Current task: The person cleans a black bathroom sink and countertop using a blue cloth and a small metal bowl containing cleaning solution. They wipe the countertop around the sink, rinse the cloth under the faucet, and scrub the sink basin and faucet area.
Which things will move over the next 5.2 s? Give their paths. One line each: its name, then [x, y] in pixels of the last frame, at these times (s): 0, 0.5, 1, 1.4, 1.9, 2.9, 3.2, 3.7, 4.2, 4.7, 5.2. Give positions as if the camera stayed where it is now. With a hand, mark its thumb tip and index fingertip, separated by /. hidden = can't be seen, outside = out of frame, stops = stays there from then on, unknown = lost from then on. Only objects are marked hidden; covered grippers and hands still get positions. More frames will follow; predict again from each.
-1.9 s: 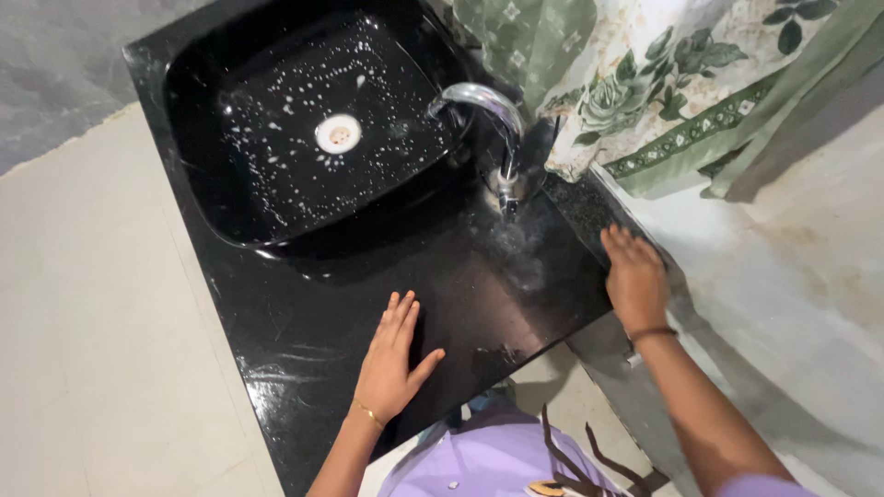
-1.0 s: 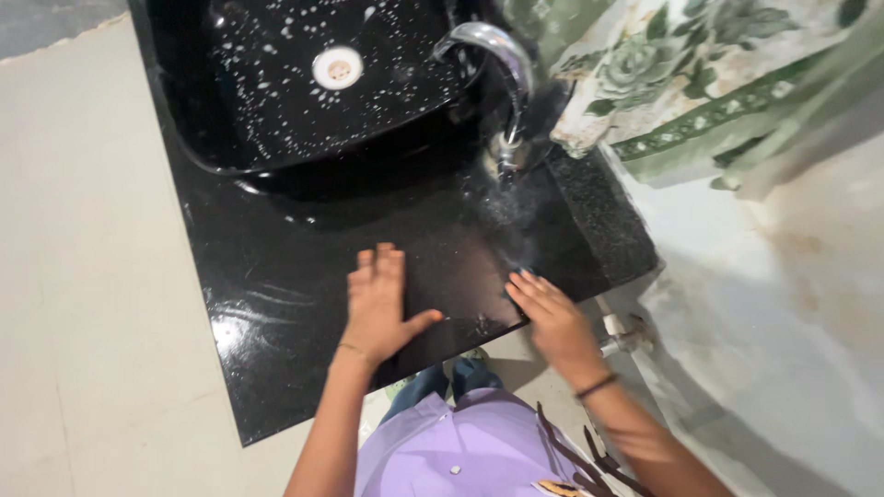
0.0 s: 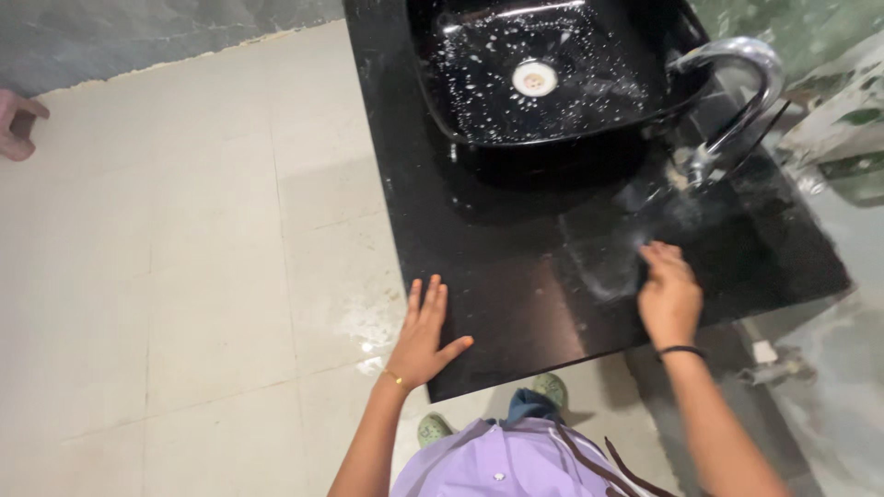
small blue cloth: hidden hidden [555, 299] [632, 288] [632, 287] [482, 347] [638, 273] [574, 279] [637, 234] [640, 248] [610, 260]
left hand: [471, 341]/[439, 284] [458, 337]/[440, 291] [469, 342]/[440, 282] [488, 368]/[448, 285] [487, 369]/[449, 281] [463, 364]/[455, 303] [472, 368]/[454, 303] [495, 365]/[454, 293] [496, 359]/[440, 288] [502, 345]/[440, 281] [506, 348]/[443, 283]
right hand: [659, 271]/[643, 248] [582, 347]/[561, 321] [573, 315]/[564, 296] [638, 299]/[644, 284] [638, 297]/[643, 283] [487, 362]/[494, 347] [638, 288]/[644, 276] [595, 296]/[575, 283] [646, 247]/[640, 231] [644, 263]/[645, 245] [627, 266]/[620, 257]

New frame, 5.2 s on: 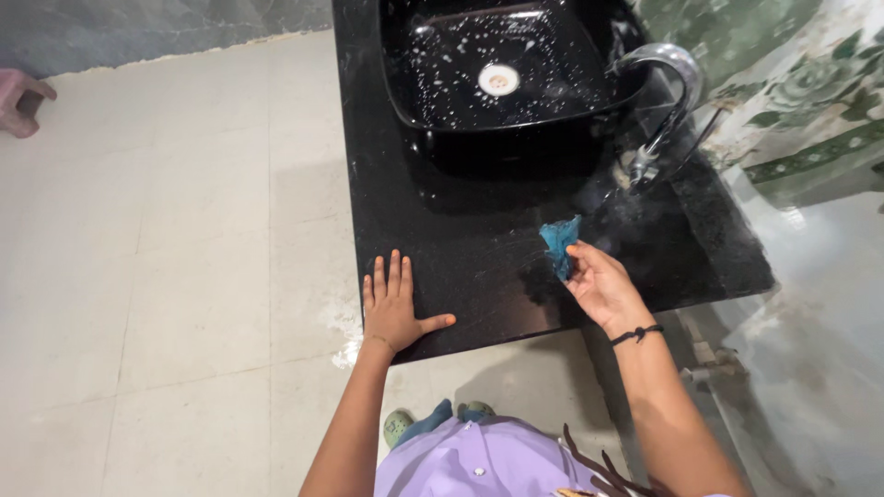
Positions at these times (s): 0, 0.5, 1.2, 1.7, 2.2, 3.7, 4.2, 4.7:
small blue cloth: [559, 244] [517, 235] [505, 223] [479, 179] [545, 178] [412, 153] [373, 98] [371, 114]
left hand: [455, 322]/[401, 258] [457, 320]/[403, 257] [458, 317]/[401, 256] [453, 317]/[398, 253] [404, 294]/[365, 234] [342, 200]/[371, 176] [321, 138]/[350, 103] [303, 41]/[317, 33]
right hand: [574, 250]/[570, 243] [517, 249]/[515, 236] [511, 241]/[510, 238] [486, 185]/[490, 181] [545, 186]/[541, 173] [401, 172]/[406, 152] [365, 111]/[369, 97] [358, 118]/[371, 116]

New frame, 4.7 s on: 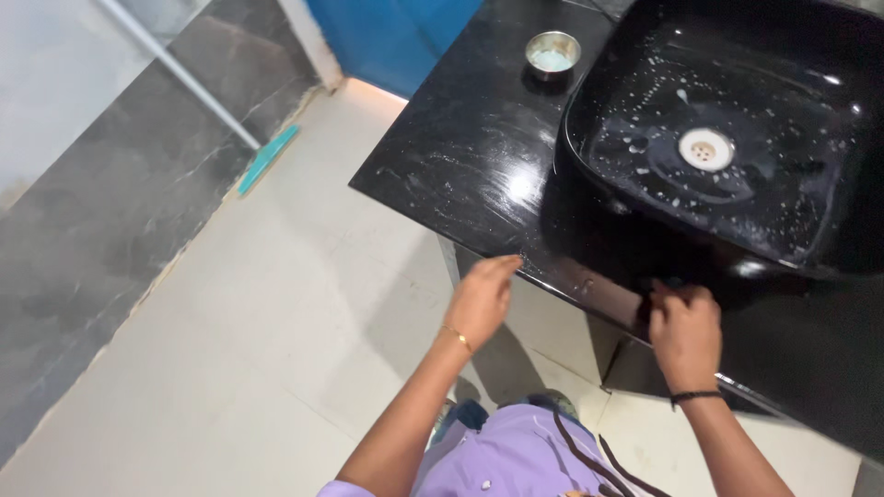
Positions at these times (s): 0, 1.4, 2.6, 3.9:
small blue cloth: [666, 289] [493, 223] [461, 172] [532, 107]
left hand: [504, 285]/[517, 264] [380, 188]/[383, 174] [402, 182]/[411, 166] [431, 184]/[438, 147]
right hand: [656, 304]/[658, 289] [484, 226]/[497, 217] [455, 189]/[459, 171] [530, 115]/[529, 104]

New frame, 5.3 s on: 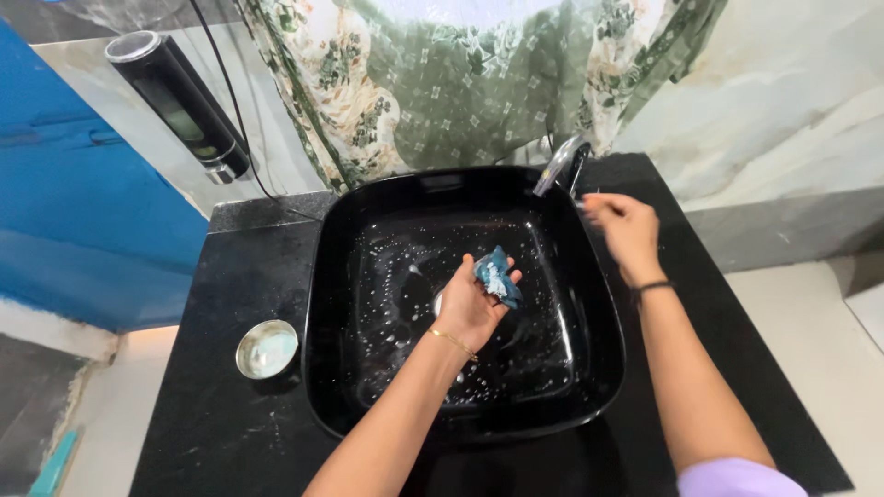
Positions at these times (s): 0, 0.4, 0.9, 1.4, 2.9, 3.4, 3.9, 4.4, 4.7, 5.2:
small blue cloth: [497, 277] [515, 265] [511, 239] [493, 239] [247, 270] [257, 322] [235, 384] hidden hidden hidden
small metal bowl: [267, 351] [267, 351] [267, 351] [267, 351] [267, 351] [289, 302] [295, 290] stops
left hand: [466, 256]/[501, 256] [492, 241]/[523, 235] [487, 222]/[510, 213] [469, 224]/[494, 215] [249, 262]/[260, 264] [256, 332]/[256, 306] [222, 407]/[224, 371] [189, 443]/[174, 406] [178, 453]/[168, 411] [147, 489]/[152, 448]
right hand: [595, 204]/[587, 198] [584, 201]/[595, 191] [582, 224]/[579, 211] [587, 215]/[591, 204] [243, 376]/[251, 361] [271, 324]/[282, 316] [221, 408]/[238, 370] [221, 406]/[228, 380] [216, 331]/[234, 301] [229, 331]/[253, 301]

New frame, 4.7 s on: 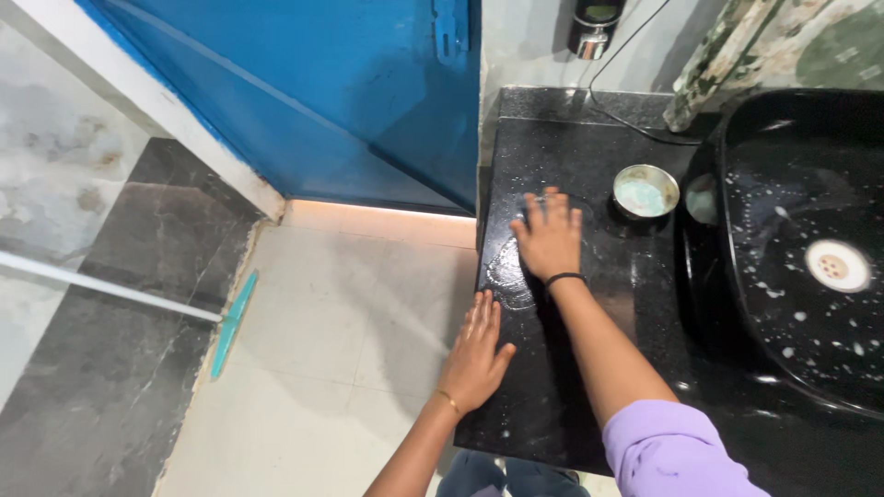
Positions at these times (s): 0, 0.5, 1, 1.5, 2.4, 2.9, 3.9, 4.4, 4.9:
small blue cloth: hidden hidden [592, 269] [631, 312] [709, 397] [834, 416] [455, 392] [525, 306] [650, 271]
left hand: [508, 344]/[490, 300] [477, 371]/[474, 332] [466, 376]/[456, 324] [450, 367]/[467, 334] [532, 397]/[503, 338] [559, 420]/[517, 342] [390, 338]/[405, 319] [408, 311]/[429, 283] [438, 243]/[456, 226]
right hand: [512, 224]/[529, 195] [523, 226]/[547, 199] [581, 284]/[604, 253] [579, 370]/[573, 342] [664, 408]/[666, 379] [802, 425]/[811, 405] [448, 426]/[452, 395] [511, 329]/[528, 308] [628, 287]/[657, 274]

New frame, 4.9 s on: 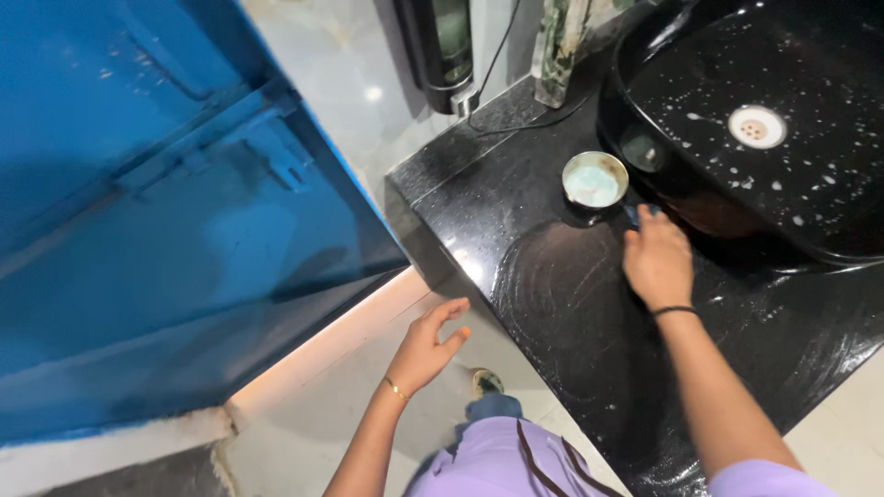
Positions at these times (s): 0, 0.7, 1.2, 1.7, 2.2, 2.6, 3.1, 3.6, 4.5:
small blue cloth: [637, 214] [536, 272] [533, 233] [474, 272] [436, 235] [387, 176] [389, 178] [491, 201] [442, 245]
left hand: [464, 333]/[463, 304] [422, 246]/[432, 223] [408, 254]/[418, 223] [407, 259]/[417, 219] [387, 260]/[390, 212] [371, 255]/[372, 200] [372, 254]/[375, 201] [396, 256]/[408, 221] [403, 231]/[416, 207]
right hand: [632, 239]/[644, 212] [535, 293]/[539, 274] [525, 244]/[532, 231] [481, 288]/[477, 272] [437, 257]/[430, 240] [392, 193]/[382, 175] [390, 196]/[383, 181] [487, 212]/[489, 199] [444, 270]/[440, 253]

